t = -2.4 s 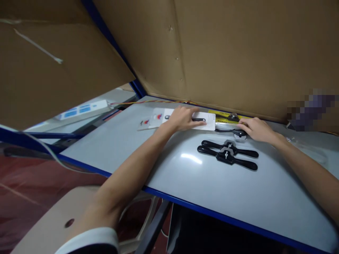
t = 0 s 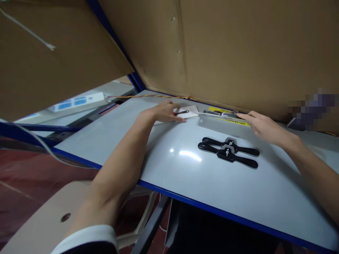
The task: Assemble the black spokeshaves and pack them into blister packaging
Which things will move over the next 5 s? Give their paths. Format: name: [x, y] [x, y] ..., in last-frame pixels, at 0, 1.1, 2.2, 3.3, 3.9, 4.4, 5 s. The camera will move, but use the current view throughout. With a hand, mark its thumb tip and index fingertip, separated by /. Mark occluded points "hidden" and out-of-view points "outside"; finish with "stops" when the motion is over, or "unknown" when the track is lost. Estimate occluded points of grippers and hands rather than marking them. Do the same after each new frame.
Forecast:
black spokeshave: [229, 115] [226, 127] stops
black spokeshave: [230, 146] [227, 147] [232, 138] [251, 143] [246, 143] [233, 137] [233, 129]
yellow and white backing card: [225, 118] [224, 128] stops
yellow and white backing card: [175, 114] [181, 106] [186, 108] [190, 116] [204, 125] [215, 131] [230, 137]
clear plastic blister shell: [228, 116] [225, 126] stops
clear plastic blister shell: hidden [227, 145] [233, 138] [252, 149] [251, 150] [234, 139] [233, 130]
left hand: [186, 120]/[179, 113] [194, 113]/[191, 98] [204, 120]/[204, 96] [211, 129]/[210, 114] [224, 139]/[222, 123] [235, 141]/[226, 125] [226, 136]/[212, 132]
right hand: [246, 127]/[235, 119] [235, 149]/[225, 143] [237, 142]/[229, 134] [246, 148]/[234, 137] [241, 150]/[231, 142] [231, 133]/[226, 134] [246, 141]/[251, 143]

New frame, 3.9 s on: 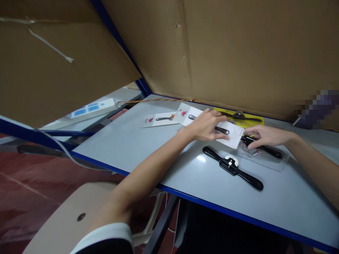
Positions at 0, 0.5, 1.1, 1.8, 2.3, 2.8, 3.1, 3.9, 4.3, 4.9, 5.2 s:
black spokeshave: [251, 143] [238, 137] [238, 129] [238, 119] stops
black spokeshave: [230, 167] [230, 167] [230, 167] [230, 167] [230, 167] [230, 167] [228, 165] [235, 156] [252, 151] [256, 153] [258, 152]
yellow and white backing card: [209, 126] [220, 132] [235, 138] [236, 122] stops
yellow and white backing card: [169, 119] [169, 119] [169, 119] [172, 120] [177, 95] [188, 114] [183, 115] [193, 120] [193, 120] [191, 125] [197, 127]
clear plastic blister shell: [257, 150] [239, 140] [238, 131] [238, 120] stops
clear plastic blister shell: hidden hidden hidden hidden [284, 152] [248, 156] [227, 159] [232, 158] [255, 156] [256, 158] [259, 157]
left hand: [229, 139]/[227, 123] [241, 141]/[230, 126] [231, 136]/[217, 133] [194, 124]/[189, 112] [192, 90]/[186, 89] [212, 109]/[205, 108] [207, 111]/[202, 108] [219, 117]/[213, 113] [220, 119]/[212, 116] [223, 135]/[210, 126] [225, 136]/[210, 130]
right hand: [247, 149]/[236, 142] [236, 133]/[231, 134] [252, 141]/[256, 142] [259, 136]/[252, 123] [276, 148]/[279, 145] unknown

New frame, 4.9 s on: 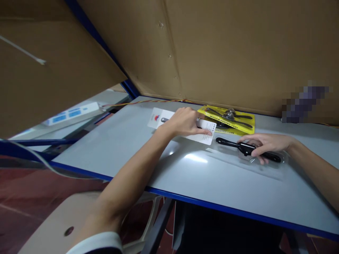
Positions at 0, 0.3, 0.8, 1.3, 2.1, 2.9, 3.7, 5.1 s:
yellow and white backing card: [182, 126] [188, 127] [203, 136] [182, 128] [184, 130] [191, 131] [191, 130] [219, 150]
clear plastic blister shell: [248, 154] [251, 152] [246, 157] [243, 152] [247, 153] [254, 157] [253, 158] hidden
left hand: [214, 133]/[201, 125] [216, 135]/[202, 129] [238, 150]/[219, 138] [209, 136]/[191, 132] [212, 137]/[194, 134] [215, 146]/[200, 138] [216, 145]/[202, 138] [257, 175]/[274, 146]
right hand: [249, 155]/[234, 143] [251, 153]/[237, 142] [239, 157]/[224, 147] [243, 154]/[228, 141] [247, 156]/[232, 143] [254, 160]/[237, 147] [254, 161]/[236, 149] [230, 142]/[223, 136]

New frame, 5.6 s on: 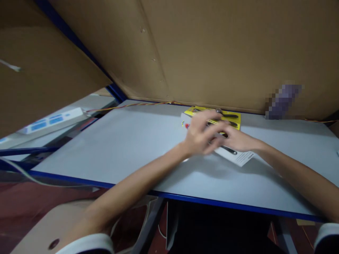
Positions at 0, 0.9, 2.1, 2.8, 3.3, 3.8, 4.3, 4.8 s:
black spokeshave: [208, 125] [208, 125] [208, 125] [208, 125] [208, 125] [210, 119] [218, 115] [220, 115]
black spokeshave: [215, 116] [215, 116] [215, 113] [223, 140] stops
black spokeshave: hidden [224, 137] [220, 167] [220, 167] [222, 168] [221, 148] stops
yellow and white backing card: [207, 127] [207, 127] [207, 127] [207, 127] [207, 127] [205, 122] [210, 115] [199, 112]
yellow and white backing card: [213, 119] [213, 119] [210, 113] [149, 124] [139, 132] stops
yellow and white backing card: [217, 140] [159, 120] [153, 129] hidden hidden hidden hidden hidden
clear plastic blister shell: hidden hidden hidden [208, 125] [208, 125] [209, 120] [217, 115] [220, 117]
clear plastic blister shell: [214, 117] [214, 117] [214, 113] [217, 130] [268, 135] hidden hidden hidden
left hand: [221, 139]/[225, 123] [135, 118]/[132, 116] [188, 107]/[193, 108] [118, 116]/[120, 116] [222, 176]/[228, 152] [204, 112]/[208, 112] [191, 107]/[196, 106] [174, 100]/[174, 100]
right hand: [213, 139]/[206, 134] [225, 140]/[222, 138] [210, 120]/[214, 113] [227, 144]/[228, 132] [256, 134]/[256, 124] unknown

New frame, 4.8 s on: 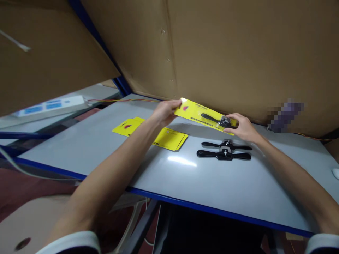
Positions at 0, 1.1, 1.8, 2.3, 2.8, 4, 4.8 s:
black spokeshave: [225, 122] [221, 132] stops
yellow and white backing card: [204, 116] [150, 134] [150, 134] [150, 134] hidden hidden hidden
yellow and white backing card: hidden [221, 121] [216, 114] [185, 104] [162, 118] stops
clear plastic blister shell: [224, 123] [270, 150] hidden hidden hidden hidden hidden
clear plastic blister shell: [222, 120] [222, 120] [223, 115] [224, 114] [268, 147] [269, 142] [269, 142]
left hand: [181, 102]/[181, 102] [209, 117]/[209, 111] [205, 107]/[205, 106] [166, 92]/[164, 93] [130, 118]/[125, 108] [220, 154]/[226, 143] [215, 155]/[211, 152]
right hand: [222, 130]/[222, 119] [261, 147]/[260, 136] [222, 122]/[222, 111] [224, 121]/[225, 113] [273, 152]/[273, 143] [234, 149]/[238, 147] [231, 154]/[227, 154]

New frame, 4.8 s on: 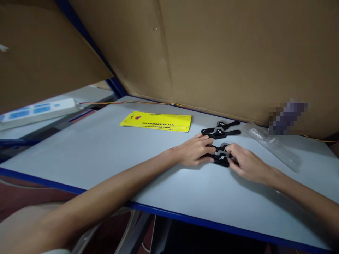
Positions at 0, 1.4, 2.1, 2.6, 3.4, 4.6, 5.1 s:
left hand: [213, 160]/[210, 157] [212, 162]/[209, 160] [212, 163]/[209, 161] [212, 163]/[210, 161] [212, 163]/[208, 161] [212, 163]/[208, 162] [224, 166]/[221, 155]
right hand: [230, 159]/[226, 159] [228, 164]/[225, 163] [229, 159]/[234, 166] [226, 164]/[221, 156] [227, 163]/[227, 162] [228, 165]/[224, 163] [233, 160]/[228, 156]

